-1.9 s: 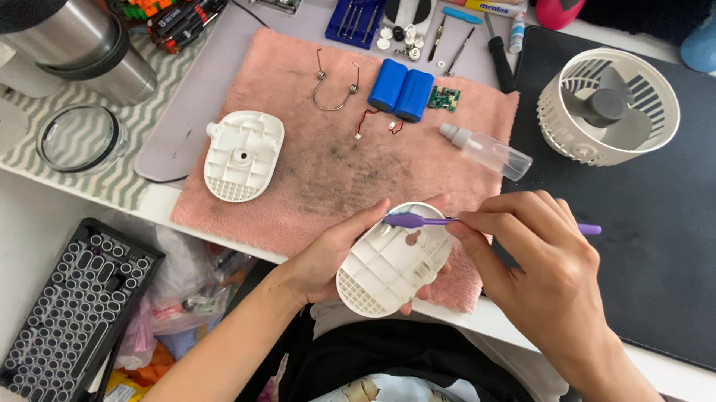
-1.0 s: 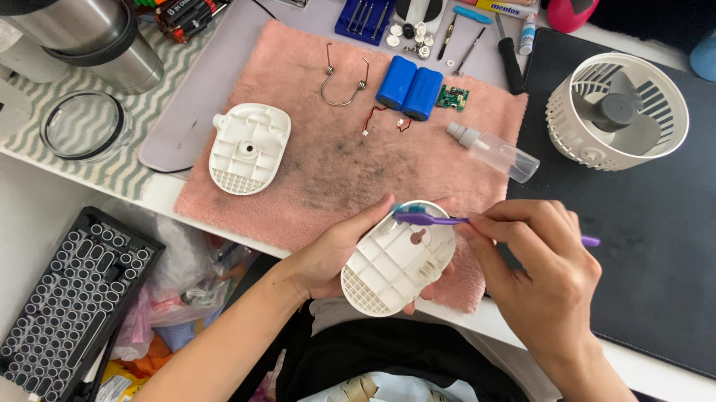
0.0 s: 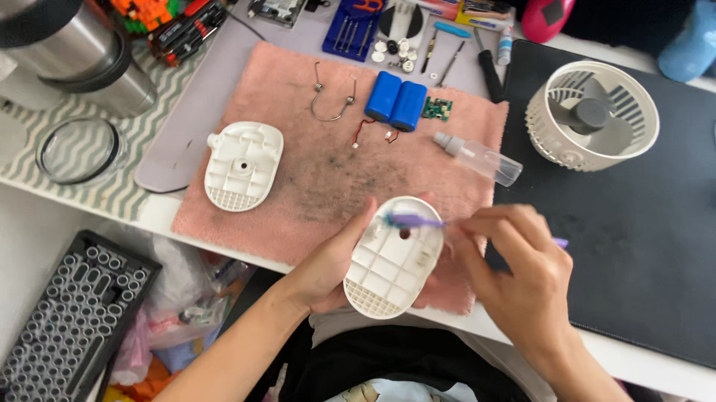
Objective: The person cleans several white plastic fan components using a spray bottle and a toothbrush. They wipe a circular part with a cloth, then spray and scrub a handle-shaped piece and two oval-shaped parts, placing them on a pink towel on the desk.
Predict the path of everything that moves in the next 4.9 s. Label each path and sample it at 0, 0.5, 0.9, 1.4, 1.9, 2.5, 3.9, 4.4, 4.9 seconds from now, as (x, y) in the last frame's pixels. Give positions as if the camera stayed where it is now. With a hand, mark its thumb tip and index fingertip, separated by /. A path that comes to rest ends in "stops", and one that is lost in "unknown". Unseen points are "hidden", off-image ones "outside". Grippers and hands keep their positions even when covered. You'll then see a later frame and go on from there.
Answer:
white oval plastic cover with keyhole slot: (393, 258) (375, 273) (344, 272) (313, 300) (314, 300) (312, 264) (299, 201) (295, 199) (300, 210)
purple toothbrush: (470, 229) (447, 223) (438, 210) (431, 216) (412, 216) (439, 185) (373, 250) (349, 254) (367, 272)
left hand: (373, 199)/(435, 207) (335, 212)/(400, 206) (302, 218)/(368, 205) (315, 228)/(375, 276) (322, 232)/(375, 283) (288, 204)/(349, 195) (262, 227)/(285, 161) (260, 224)/(250, 144) (272, 242)/(239, 154)
right hand: (460, 221)/(470, 227) (437, 209)/(450, 215) (418, 214)/(432, 218) (419, 228)/(417, 228) (408, 233)/(405, 228) (411, 200)/(420, 197) (360, 256)/(375, 269) (344, 258)/(360, 272) (357, 274)/(372, 289)

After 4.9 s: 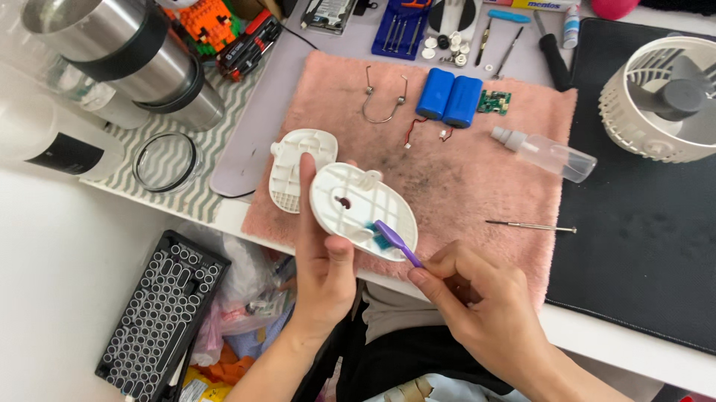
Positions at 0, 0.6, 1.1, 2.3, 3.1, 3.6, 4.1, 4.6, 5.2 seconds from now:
white oval plastic cover with keyhole slot: (364, 211) (350, 193) (367, 204) (354, 219) stops
purple toothbrush: (427, 271) (442, 268) (443, 266) (396, 257) (380, 267) (385, 272) (404, 263) (391, 240) (405, 242)
left hand: (341, 243)/(305, 160) (348, 232)/(313, 172) (394, 248)/(355, 195) (384, 253)/(347, 184) (388, 256)/(347, 182) (382, 256)/(348, 190) (386, 257)/(345, 189) (382, 251)/(346, 183) (382, 254)/(345, 185)
right hand: (418, 273)/(433, 289) (432, 265)/(451, 284) (428, 268)/(452, 288) (407, 260)/(422, 270) (381, 267)/(402, 289) (381, 274)/(407, 295) (400, 271)/(421, 288) (387, 249)/(408, 265) (413, 251)/(436, 266)

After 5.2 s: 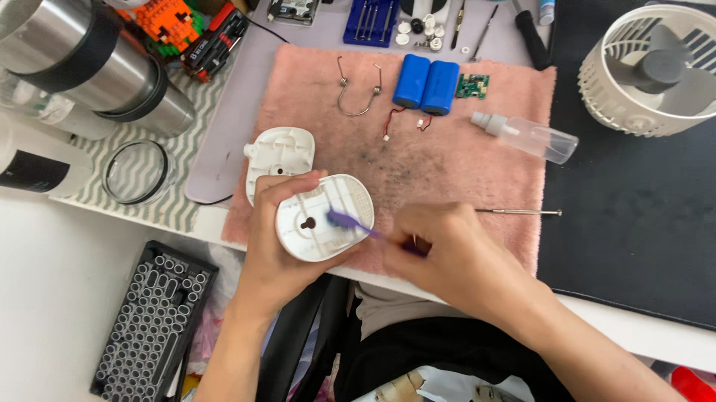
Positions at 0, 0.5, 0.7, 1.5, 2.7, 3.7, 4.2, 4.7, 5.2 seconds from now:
white oval plastic cover with keyhole slot: (324, 218) (325, 219) (326, 220) (330, 218) (319, 211) (352, 206) (349, 203) (317, 195) (328, 199)
purple toothbrush: (380, 237) (395, 231) (390, 241) (402, 222) (419, 228) (443, 204) (394, 239) (399, 231) (397, 243)
left hand: (357, 251)/(313, 183) (357, 255)/(311, 187) (359, 252)/(313, 187) (363, 254)/(314, 183) (267, 203)/(330, 154) (305, 195)/(368, 158) (305, 197)/(360, 155) (274, 199)/(318, 146) (278, 195)/(335, 149)
right hand: (390, 245)/(413, 260) (394, 247)/(421, 261) (398, 244)/(421, 262) (408, 239)/(423, 253) (423, 228)/(416, 226) (442, 203)/(437, 202) (405, 242)/(400, 238) (400, 240)/(402, 238) (398, 237)/(396, 234)

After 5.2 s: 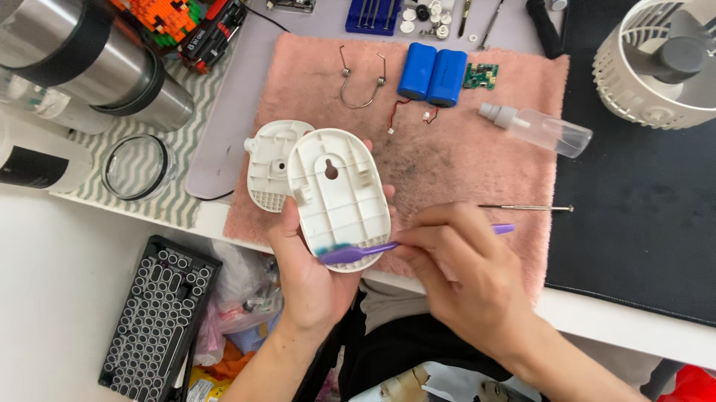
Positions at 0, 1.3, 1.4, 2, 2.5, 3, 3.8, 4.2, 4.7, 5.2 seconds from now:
white oval plastic cover with keyhole slot: (338, 199) (341, 201) (341, 200) (332, 195) (316, 202) (320, 206) (323, 203) (319, 201) (318, 199) (324, 205)
purple toothbrush: (408, 242) (510, 178) (498, 177) stops
small clear spray bottle: (538, 128) (538, 128) (538, 128) (515, 117) (438, 242) (421, 241) (411, 263) (399, 266) (414, 252) (519, 214)
left hand: (286, 195)/(345, 146) (296, 193)/(342, 149) (297, 194)/(346, 149) (286, 203)/(334, 148) (276, 221)/(330, 160) (287, 229)/(346, 170) (289, 223)/(351, 170) (289, 222)/(343, 168) (285, 221)/(339, 166) (273, 219)/(337, 158)
right hand: (410, 239)/(409, 235) (499, 176)/(496, 176) (487, 177)/(480, 172) (514, 138)/(504, 91) (408, 264)/(399, 204) (398, 258)/(382, 212) (381, 277)/(369, 234) (371, 282)/(357, 241) (380, 276)/(375, 228) (487, 225)/(500, 142)

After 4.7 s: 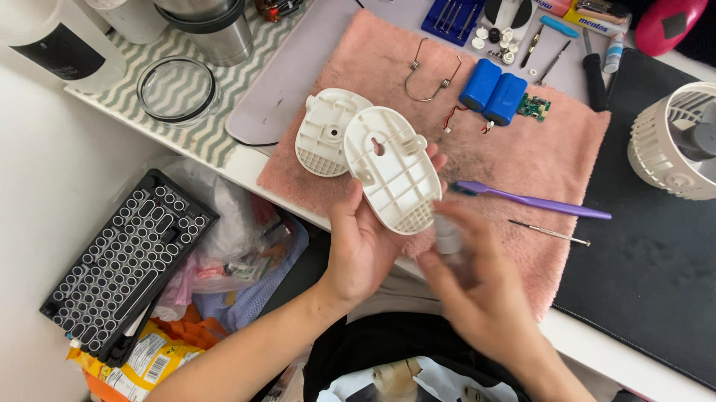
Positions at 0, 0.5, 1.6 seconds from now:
white oval plastic cover with keyhole slot: (393, 170) (404, 175) (410, 178)
small clear spray bottle: (452, 248) (562, 234) (476, 255)
left hand: (359, 180)/(417, 145) (359, 173)/(423, 136) (373, 185)/(433, 151)
right hand: (426, 260)/(433, 213) (548, 234)/(575, 164) (449, 268)/(455, 219)

